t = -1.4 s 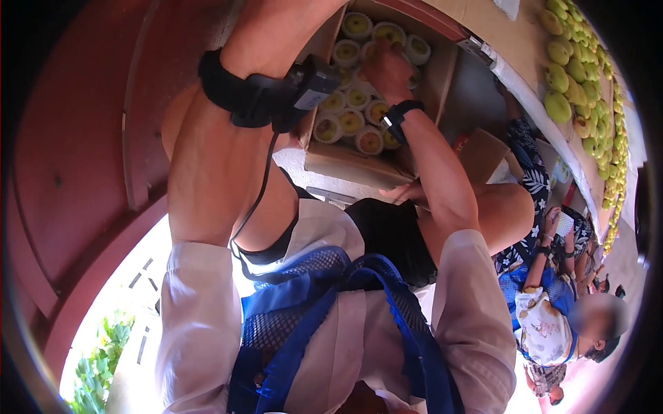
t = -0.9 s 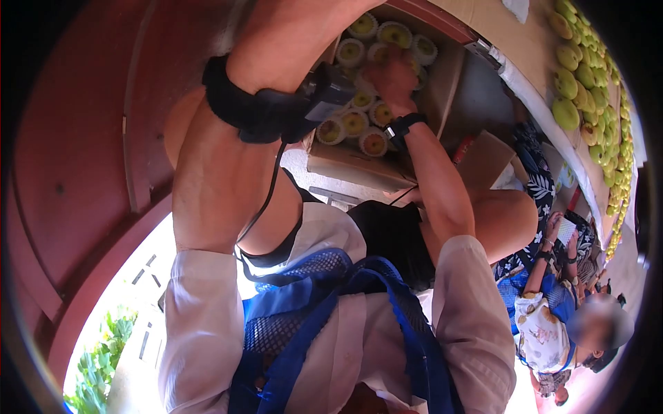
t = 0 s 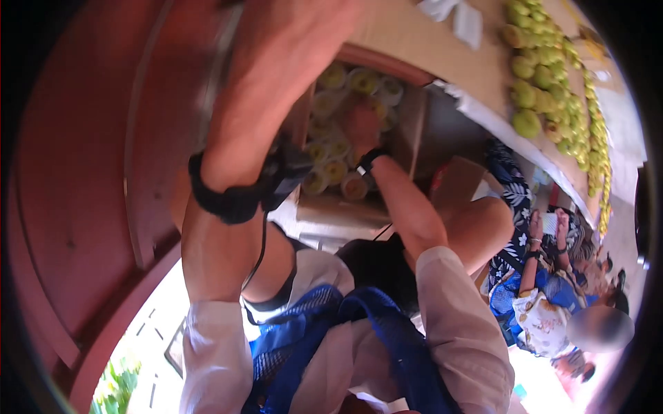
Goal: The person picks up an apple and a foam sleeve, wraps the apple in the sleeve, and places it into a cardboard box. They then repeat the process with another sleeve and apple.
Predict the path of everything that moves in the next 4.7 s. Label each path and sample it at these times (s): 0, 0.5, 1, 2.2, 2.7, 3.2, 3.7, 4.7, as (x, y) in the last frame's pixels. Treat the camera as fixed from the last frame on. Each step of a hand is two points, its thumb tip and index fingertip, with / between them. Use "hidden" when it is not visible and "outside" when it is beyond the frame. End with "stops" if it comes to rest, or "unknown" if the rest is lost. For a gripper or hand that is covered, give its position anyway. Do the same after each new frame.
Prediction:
white foam sleeve: (467, 24) (467, 24) (467, 24) (433, 9) (460, 40) (471, 61) (461, 45) (451, 49)
left hand: outside outside outside (496, 30)/(480, 20) (506, 69)/(508, 57) (511, 101)/(536, 83) (519, 91)/(524, 63) (506, 57)/(505, 59)
right hand: (342, 117)/(351, 104) (355, 113)/(357, 108) (456, 59)/(466, 46) (536, 113)/(514, 85) (559, 106)/(531, 95) (538, 109)/(530, 86) (522, 102)/(535, 87) (539, 101)/(523, 87)

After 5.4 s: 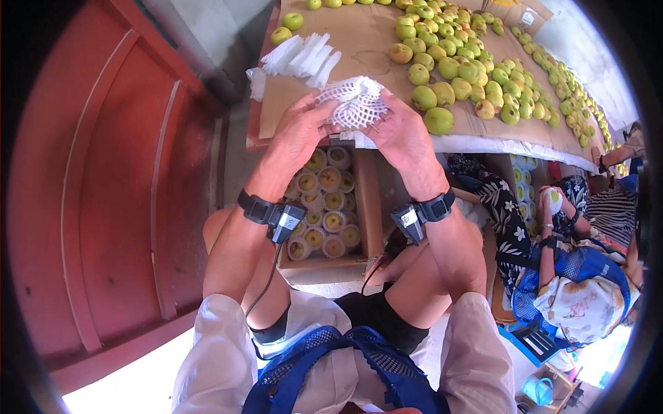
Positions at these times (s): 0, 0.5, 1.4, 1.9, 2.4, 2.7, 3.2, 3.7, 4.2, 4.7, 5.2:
white foam sleeve: (354, 102) (355, 102) (336, 94) (334, 93) (355, 96) (363, 91) (360, 101) (328, 82) (313, 67) (302, 65) (301, 65)
green apple: (438, 120) (438, 120) (438, 120) (438, 120) (438, 120) (438, 120) (438, 120) (446, 118) (449, 115) (376, 100) (356, 99)
left hand: (332, 101)/(340, 94) (335, 97)/(341, 95) (328, 94)/(328, 78) (331, 92)/(334, 71) (334, 91)/(343, 77) (332, 80)/(348, 74) (341, 93)/(354, 82) (308, 76)/(317, 63) (287, 67)/(301, 56) (279, 65)/(289, 55) (277, 66)/(287, 54)
right hand: (389, 93)/(372, 91) (379, 95)/(366, 92) (370, 95)/(368, 84) (355, 116)/(358, 94) (374, 98)/(366, 89) (389, 91)/(374, 84) (384, 92)/(370, 91) (451, 105)/(458, 103) (439, 121)/(450, 108) (365, 111)/(381, 87) (347, 114)/(359, 85)

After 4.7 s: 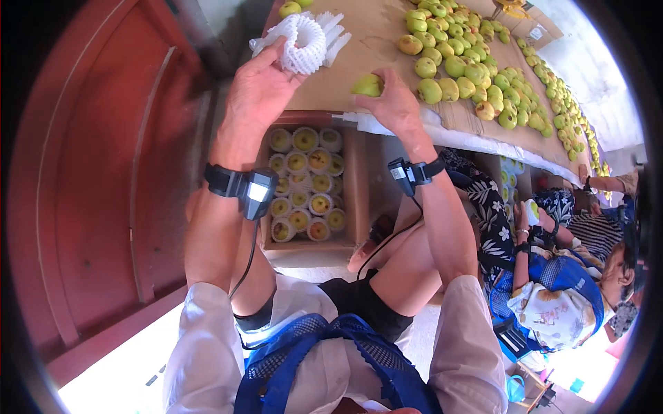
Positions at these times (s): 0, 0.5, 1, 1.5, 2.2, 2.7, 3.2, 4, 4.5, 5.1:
white foam sleeve: (301, 43) (300, 43) (306, 45) (340, 65) (354, 69) (346, 76) (345, 85) (347, 84) (350, 80) (351, 80)
green apple: (368, 88) (346, 84) (348, 82) (353, 88) (353, 88) (353, 88) (346, 84) (346, 83) (350, 79) (350, 78)
left hand: (277, 41)/(288, 31) (275, 42)/(285, 30) (282, 39)/(296, 27) (318, 57)/(332, 41) (329, 56)/(342, 45) (328, 57)/(332, 58) (327, 65)/(331, 75) (322, 61)/(326, 69) (324, 57)/(328, 61) (326, 59)/(333, 62)
right hand: (358, 99)/(378, 77) (338, 100)/(354, 71) (338, 89)/(357, 69) (371, 49)/(342, 53) (374, 51)/(360, 53) (363, 61)/(360, 67) (360, 65)/(363, 73) (371, 61)/(371, 66) (377, 58)/(378, 65) (376, 58)/(379, 62)

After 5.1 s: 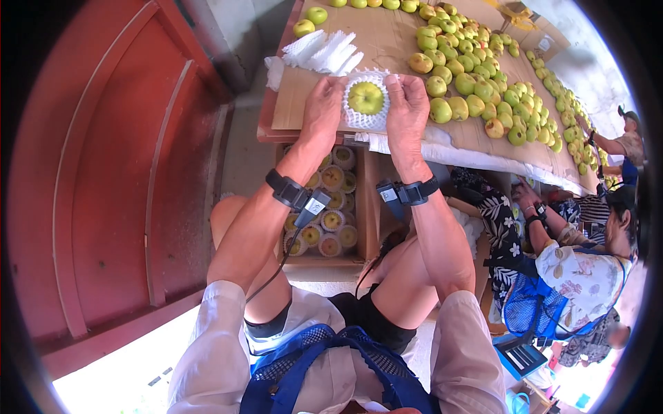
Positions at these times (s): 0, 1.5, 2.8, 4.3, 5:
white foam sleeve: (366, 100) (377, 98) (351, 118) (316, 180) (320, 218)
green apple: (366, 98) (376, 94) (352, 115) (320, 175) (323, 216)
left hand: (342, 79)/(349, 82) (360, 84)/(365, 83) (351, 101)/(347, 103) (293, 120)/(282, 115) (283, 108)/(276, 103)
right hand: (389, 79)/(392, 83) (403, 70)/(401, 72) (370, 101)/(374, 88) (329, 186)/(326, 154) (333, 225)/(322, 203)

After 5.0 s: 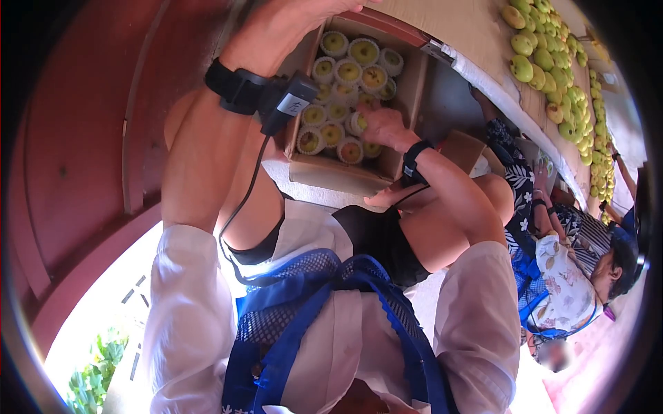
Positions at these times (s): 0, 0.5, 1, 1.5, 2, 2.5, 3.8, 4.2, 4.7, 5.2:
white foam sleeve: (358, 123) (374, 104) (378, 98) (379, 97) (380, 98) (383, 101) (393, 102) stops
green apple: (362, 122) (374, 103) (380, 98) (381, 97) (382, 98) (385, 101) (393, 102) stops
white foam sleeve: hidden hidden hidden hidden hidden outside outside outside (519, 28) (544, 12)
left hand: outside outside outside outside outside outside outside outside outside (500, 9)/(475, 1)
right hand: (367, 135)/(359, 107) (376, 122)/(369, 96) (382, 108)/(381, 90) (385, 105)/(388, 82) (384, 103)/(390, 79) (387, 106)/(390, 86) outside (471, 11)/(480, 10) (494, 40)/(499, 35) (507, 43)/(503, 23)

